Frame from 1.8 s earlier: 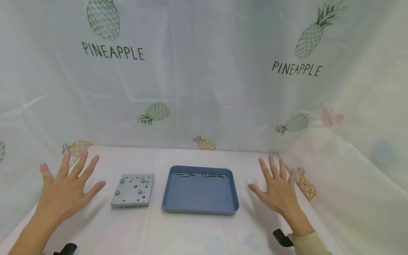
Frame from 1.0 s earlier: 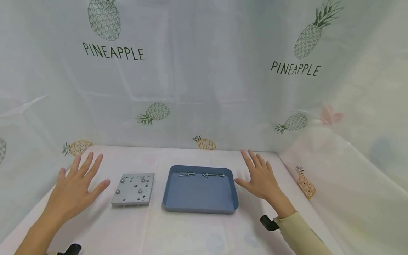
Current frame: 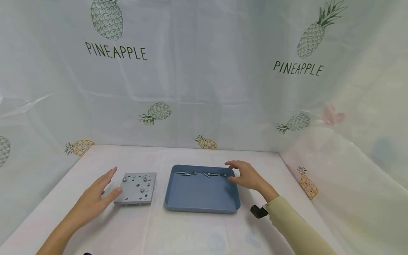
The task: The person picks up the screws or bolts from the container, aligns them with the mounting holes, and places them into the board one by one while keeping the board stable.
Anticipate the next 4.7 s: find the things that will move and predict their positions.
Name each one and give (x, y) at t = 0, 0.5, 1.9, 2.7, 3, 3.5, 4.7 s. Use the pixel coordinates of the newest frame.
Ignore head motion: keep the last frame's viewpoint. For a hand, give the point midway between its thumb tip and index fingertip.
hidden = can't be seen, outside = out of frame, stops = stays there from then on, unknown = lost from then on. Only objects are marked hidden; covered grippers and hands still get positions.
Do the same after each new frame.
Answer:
silver bolt: (222, 175) (222, 175) (222, 178) (218, 173) (209, 171) (192, 168) (147, 169)
left hand: (116, 179) (117, 186) (121, 194) stops
right hand: (229, 173) (228, 177) (225, 181) (220, 173) (210, 171) (193, 167) (146, 169)

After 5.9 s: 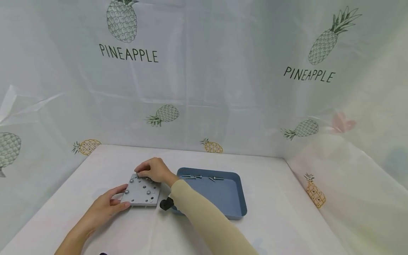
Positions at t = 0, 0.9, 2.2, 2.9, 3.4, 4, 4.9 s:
right hand: (134, 175) (133, 178) (213, 173) (218, 182) (219, 184) (218, 187) (216, 185)

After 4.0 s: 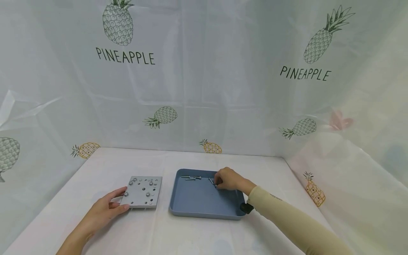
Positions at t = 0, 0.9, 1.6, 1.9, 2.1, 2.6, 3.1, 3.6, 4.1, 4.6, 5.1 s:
long silver bolt: (216, 184) (213, 182) (202, 177) (194, 175) (187, 173) (168, 171) (156, 171) (148, 173) (146, 175) stops
right hand: (218, 188) (215, 186) (203, 179) (195, 175) (187, 174) (168, 171) (155, 171) (146, 173) (144, 175) (143, 175) (143, 178)

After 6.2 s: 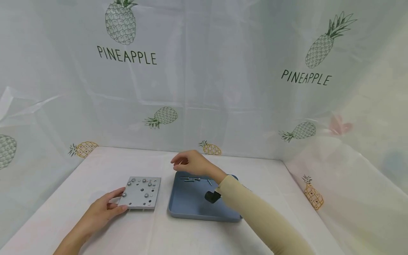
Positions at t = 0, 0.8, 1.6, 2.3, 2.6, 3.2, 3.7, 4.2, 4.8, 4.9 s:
short silver screw: (210, 183) (210, 183) (210, 183) (206, 184) (205, 185) (205, 184) (201, 179) (189, 175) (170, 174) (168, 173)
right hand: (171, 169) (210, 177) (211, 185) (207, 187) (207, 188) (207, 187) (202, 182) (189, 176) (169, 175) (167, 174)

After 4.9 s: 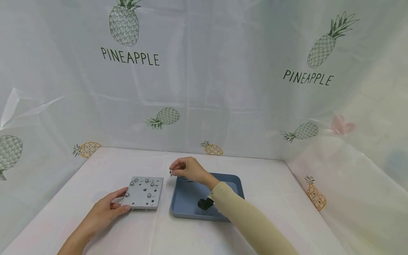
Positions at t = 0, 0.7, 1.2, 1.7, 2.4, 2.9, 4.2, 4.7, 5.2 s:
short silver screw: (171, 173) (159, 175) (157, 178) (157, 178) (157, 180) stops
right hand: (170, 174) (157, 177) (156, 179) (156, 181) (156, 183) (169, 174) (202, 185) (202, 188) (200, 187)

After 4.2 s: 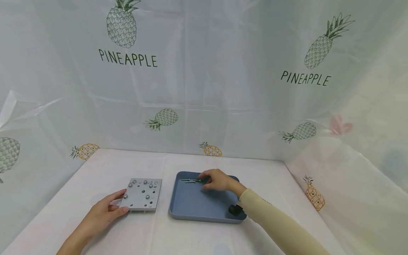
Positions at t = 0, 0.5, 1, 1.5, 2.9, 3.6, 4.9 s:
silver screw: (197, 181) (197, 182) (197, 183) (198, 185) (195, 181) (178, 180) (156, 185)
right hand: (201, 186) (201, 189) (198, 188) (201, 187) (195, 182) (177, 182) (155, 186)

